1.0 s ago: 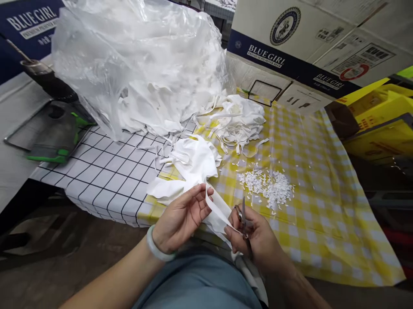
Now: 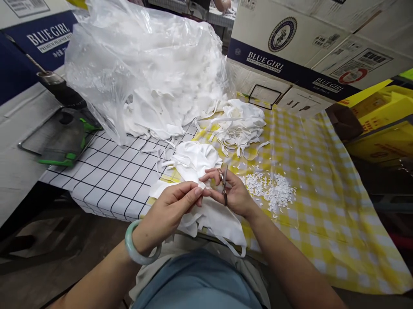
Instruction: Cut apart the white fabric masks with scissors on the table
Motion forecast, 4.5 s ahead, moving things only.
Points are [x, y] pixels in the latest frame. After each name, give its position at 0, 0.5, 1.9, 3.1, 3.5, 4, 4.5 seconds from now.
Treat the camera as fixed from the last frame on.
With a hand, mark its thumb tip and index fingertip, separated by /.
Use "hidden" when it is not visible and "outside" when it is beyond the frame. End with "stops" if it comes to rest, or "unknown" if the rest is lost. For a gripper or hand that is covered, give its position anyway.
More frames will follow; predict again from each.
metal scissors: [224, 183] [233, 193] [246, 207] [321, 11] [220, 189] [240, 183] [258, 190]
white fabric mask: [216, 219] [220, 219] [233, 231] [263, 42] [238, 115] stops
white fabric mask: [169, 185] [169, 185] [169, 185] [169, 185] [206, 205] [210, 182] [208, 183]
left hand: [203, 188]/[207, 198] [223, 179]/[228, 190] [243, 192]/[247, 203] [209, 99]/[213, 100] [196, 189]/[194, 187] [179, 180]/[182, 173] [227, 224]/[221, 221]
right hand: [205, 191]/[214, 186] [219, 203]/[229, 196] [237, 212]/[255, 222] [303, 14]/[289, 20] [215, 195]/[221, 187] [230, 186]/[235, 182] [243, 192]/[251, 191]

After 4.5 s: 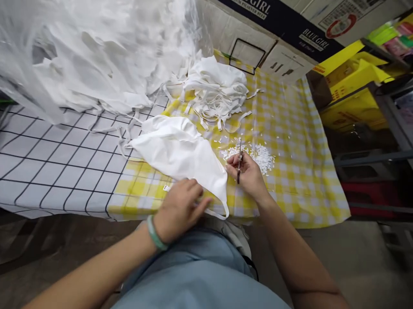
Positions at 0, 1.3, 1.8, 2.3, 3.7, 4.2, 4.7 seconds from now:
metal scissors: [239, 161] [250, 168] [217, 162] [216, 153] [215, 177] [216, 179] [219, 179]
white fabric mask: [184, 160] [196, 181] [191, 180] [206, 187] [200, 200] [202, 202] [204, 201]
left hand: [209, 199]/[202, 197] [146, 178]/[152, 174] [127, 176]/[121, 179] [117, 186]/[115, 185] [201, 166]/[208, 176] [207, 168]/[214, 177] [211, 169]/[219, 178]
right hand: [225, 165]/[233, 163] [233, 175]/[243, 174] [200, 173]/[206, 168] [206, 162]/[212, 158] [202, 192]/[220, 186] [203, 193]/[223, 189] [208, 188]/[226, 190]

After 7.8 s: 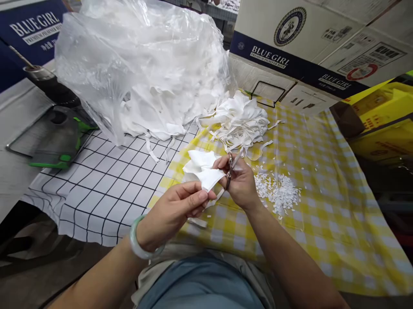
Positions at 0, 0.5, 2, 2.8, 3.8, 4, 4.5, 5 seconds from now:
metal scissors: [230, 169] [234, 197] [254, 212] [238, 167] [183, 179] [208, 176] [216, 189] [223, 201]
white fabric mask: [204, 170] [207, 174] [214, 177] [194, 171] [171, 183] [175, 182] [179, 176] [179, 180]
left hand: [209, 193]/[215, 198] [217, 185]/[222, 197] [254, 197]/[255, 209] [204, 182]/[197, 190] [179, 211]/[185, 214] [176, 200]/[186, 205] [206, 186]/[212, 193] [211, 188]/[219, 193]
right hand: [209, 176]/[220, 169] [218, 210]/[230, 202] [244, 214]/[261, 228] [231, 179]/[235, 177] [191, 183]/[184, 183] [196, 184]/[196, 181] [199, 194]/[206, 193] [211, 216]/[228, 209]

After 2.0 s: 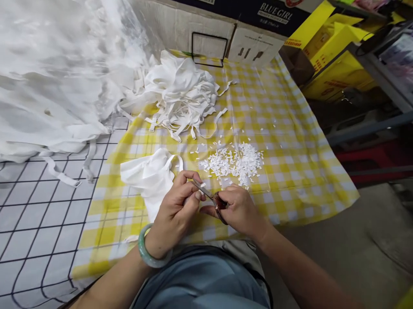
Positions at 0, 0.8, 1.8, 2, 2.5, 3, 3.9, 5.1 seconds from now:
metal scissors: [213, 199] [177, 156] [97, 203] [125, 188] [154, 195] [170, 204] [173, 206] [131, 147]
white fabric mask: [152, 179] [103, 188] [64, 223] [57, 225] [73, 208] [75, 210] [93, 203] [124, 173]
left hand: [200, 190]/[205, 202] [117, 201]/[115, 214] [92, 255]/[115, 246] [68, 250]/[101, 242] [107, 213]/[125, 217] [132, 204]/[146, 207] [147, 205]/[153, 216] [82, 158]/[89, 155]
right hand: [200, 208]/[224, 213] [175, 173]/[177, 170] [115, 202]/[97, 209] [113, 206]/[109, 201] [129, 213]/[142, 205] [155, 231]/[178, 212] [159, 226]/[183, 214] [138, 155]/[129, 150]

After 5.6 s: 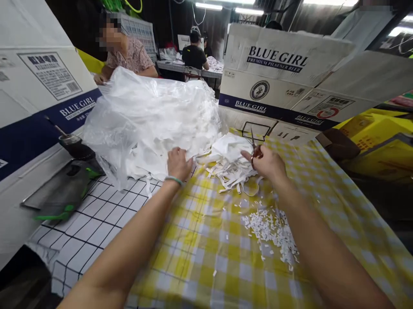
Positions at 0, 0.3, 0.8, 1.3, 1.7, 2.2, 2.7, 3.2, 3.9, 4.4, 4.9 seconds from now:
metal scissors: [254, 149] [234, 186] [219, 210] [211, 220] [261, 230] [226, 212] [207, 197] [192, 209] [255, 266] [256, 262] [256, 258]
bunch of white fabric masks: [161, 163] [150, 160] [148, 185] [147, 185] [154, 187] stops
white fabric mask: hidden hidden [172, 193] [178, 199] [216, 260] [215, 265] [220, 271] [209, 288] [240, 278] [240, 270] [244, 268]
left hand: [196, 155]/[193, 150] [167, 161]/[164, 157] [156, 227]/[157, 218] [165, 174]/[174, 161] [165, 224]/[167, 224] [179, 246]/[176, 259] [181, 251]/[187, 272] [188, 269]/[196, 280] [241, 246]/[243, 266] [244, 246]/[248, 266] [249, 246]/[255, 262]
right hand: [241, 153]/[253, 157] [226, 192]/[236, 191] [208, 218]/[218, 218] [195, 232]/[202, 227] [240, 240]/[251, 236] [211, 227]/[218, 215] [196, 222]/[212, 208] [178, 239]/[188, 227] [241, 291]/[265, 285] [244, 282]/[267, 280] [245, 279]/[269, 279]

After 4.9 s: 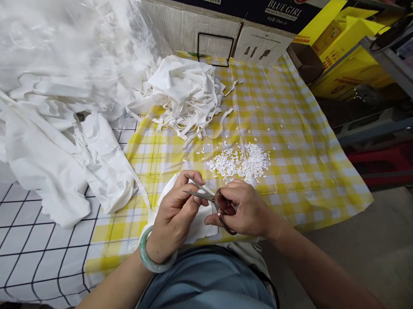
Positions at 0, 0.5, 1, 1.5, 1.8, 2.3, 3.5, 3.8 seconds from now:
metal scissors: [215, 199] [236, 179] [188, 192] [221, 150] [211, 152] [161, 171] [199, 202] [200, 200]
white fabric mask: [194, 219] [203, 214] [161, 171] [177, 176] [174, 179] [127, 190] [157, 183] [156, 183]
left hand: [200, 194]/[208, 207] [220, 175]/[220, 191] [102, 112]/[109, 121] [151, 193]/[150, 191] [145, 191]/[150, 195] [107, 218]/[127, 224] [180, 199]/[183, 215] [181, 197]/[188, 208]
right hand: [203, 221]/[228, 212] [228, 190]/[245, 196] [177, 206]/[184, 192] [194, 169]/[209, 162] [189, 167]/[204, 161] [137, 185]/[146, 175] [188, 219]/[210, 211] [187, 218]/[210, 211]

